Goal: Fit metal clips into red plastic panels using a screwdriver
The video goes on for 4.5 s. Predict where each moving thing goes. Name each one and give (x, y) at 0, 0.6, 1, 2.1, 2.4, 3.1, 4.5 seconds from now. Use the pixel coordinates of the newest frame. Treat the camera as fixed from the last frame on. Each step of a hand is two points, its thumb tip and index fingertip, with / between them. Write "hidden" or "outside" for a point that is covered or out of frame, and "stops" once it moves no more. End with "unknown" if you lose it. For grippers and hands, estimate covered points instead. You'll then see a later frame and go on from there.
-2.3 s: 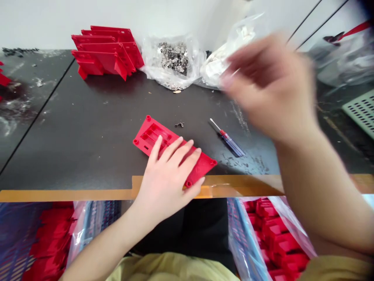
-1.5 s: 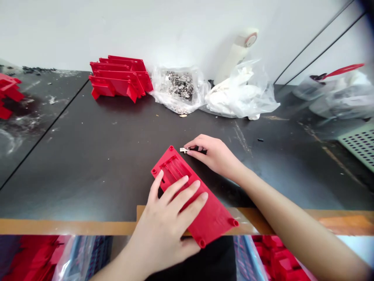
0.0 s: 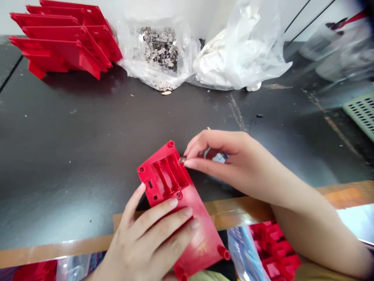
red plastic panel with battery compartment: (180, 209) (189, 213) (187, 209) (188, 207) (187, 206) (186, 205) (185, 204)
small metal clip: (183, 159) (180, 144) (180, 152) (172, 160) (173, 160) (172, 159) (170, 158)
left hand: (187, 249)/(195, 223) (190, 255)/(199, 228) (187, 242)/(199, 230) (188, 239)/(200, 229) (187, 239)/(200, 229) (186, 238)/(200, 227) (184, 239)/(197, 226)
right hand: (186, 162)/(191, 165) (184, 154)/(175, 145) (188, 159)/(181, 165) (186, 156)/(184, 161) (186, 154)/(185, 160) (183, 154)/(183, 160) (181, 152)/(183, 160)

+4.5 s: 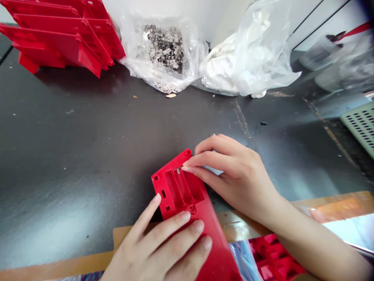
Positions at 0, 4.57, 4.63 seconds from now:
red plastic panel with battery compartment: (192, 218) (186, 208) (190, 216)
small metal clip: (179, 170) (171, 156) (173, 162)
left hand: (193, 261)/(205, 242) (205, 260)/(201, 227) (211, 273)/(206, 237)

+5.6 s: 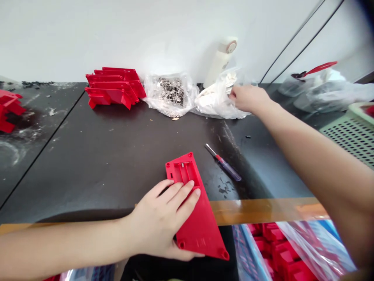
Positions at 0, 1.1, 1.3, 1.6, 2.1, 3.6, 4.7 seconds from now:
red plastic panel with battery compartment: (192, 205) (194, 202) (194, 203) (194, 204) (194, 203) (188, 178) (193, 190)
screwdriver with clear purple handle: (224, 164) hidden hidden hidden hidden hidden (183, 155)
small metal clip: (184, 165) (192, 170) (192, 170) hidden hidden (177, 149) hidden
small metal clip: hidden (199, 145) (197, 152) (191, 158) (183, 168) (171, 151) hidden
left hand: (203, 253)/(198, 192) (190, 239)/(201, 196) (192, 239)/(201, 197) (191, 236)/(201, 198) (191, 237)/(202, 197) (190, 210)/(191, 172) (201, 218)/(195, 180)
right hand: (230, 97)/(232, 98) (198, 147)/(202, 146) (197, 156)/(198, 151) (187, 168)/(187, 170) (187, 164)/(187, 168) (209, 122)/(207, 123) (177, 154)/(174, 155)

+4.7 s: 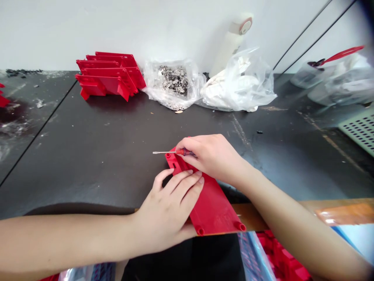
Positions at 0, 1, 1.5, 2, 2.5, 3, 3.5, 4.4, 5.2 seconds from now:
screwdriver with clear purple handle: (188, 152) (262, 82) (205, 136) (196, 145) (195, 156) stops
left hand: (211, 227)/(203, 182) (210, 224)/(203, 181) (211, 224)/(213, 191) (213, 221)/(216, 192) (213, 220)/(216, 195) stops
right hand: (181, 152)/(178, 153) (285, 81)/(209, 77) (206, 101)/(192, 144) (180, 127)/(190, 160) (182, 139)/(188, 165) (176, 141)/(185, 166) (174, 146)/(181, 168) (172, 142)/(187, 167) (170, 144)/(187, 168)

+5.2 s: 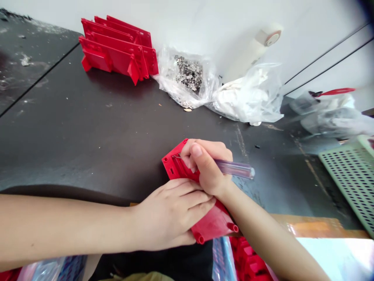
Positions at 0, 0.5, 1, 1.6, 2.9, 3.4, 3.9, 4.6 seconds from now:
screwdriver with clear purple handle: (213, 165) (214, 166) (212, 164) (204, 164) (215, 158) stops
right hand: (190, 144)/(198, 171) (193, 147)/(198, 172) (191, 143)/(199, 169) (176, 145)/(200, 168) (191, 139)/(203, 166) (189, 140)/(202, 166) (181, 141)/(197, 165) (185, 139)/(199, 165)

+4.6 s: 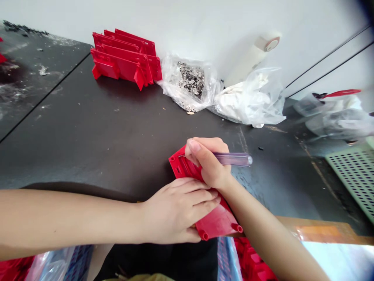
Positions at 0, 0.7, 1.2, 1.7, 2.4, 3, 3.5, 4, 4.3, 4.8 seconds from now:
red plastic panel with battery compartment: (203, 190) (201, 189) (201, 188) (201, 188) (201, 187) (201, 186) (193, 188) stops
screwdriver with clear purple handle: (214, 158) (215, 154) (207, 159) (212, 156) (213, 153) (210, 154) (251, 134) (219, 148) (218, 147) (219, 151)
small metal clip: (180, 157) (180, 156) hidden hidden hidden hidden (171, 157) stops
left hand: (210, 233)/(220, 200) (209, 230)/(220, 200) (207, 227)/(218, 199) (207, 230)/(220, 199) (208, 232)/(219, 199) (207, 228)/(219, 199) (206, 227)/(218, 195) (206, 224)/(217, 193) (208, 224)/(217, 192) (209, 226)/(217, 193)
right hand: (188, 140)/(202, 165) (190, 135)/(203, 161) (177, 142)/(201, 160) (182, 141)/(199, 163) (185, 136)/(200, 161) (182, 137)/(198, 161) (252, 102)/(233, 137) (206, 125)/(204, 155) (205, 125)/(203, 151) (205, 129)/(199, 159)

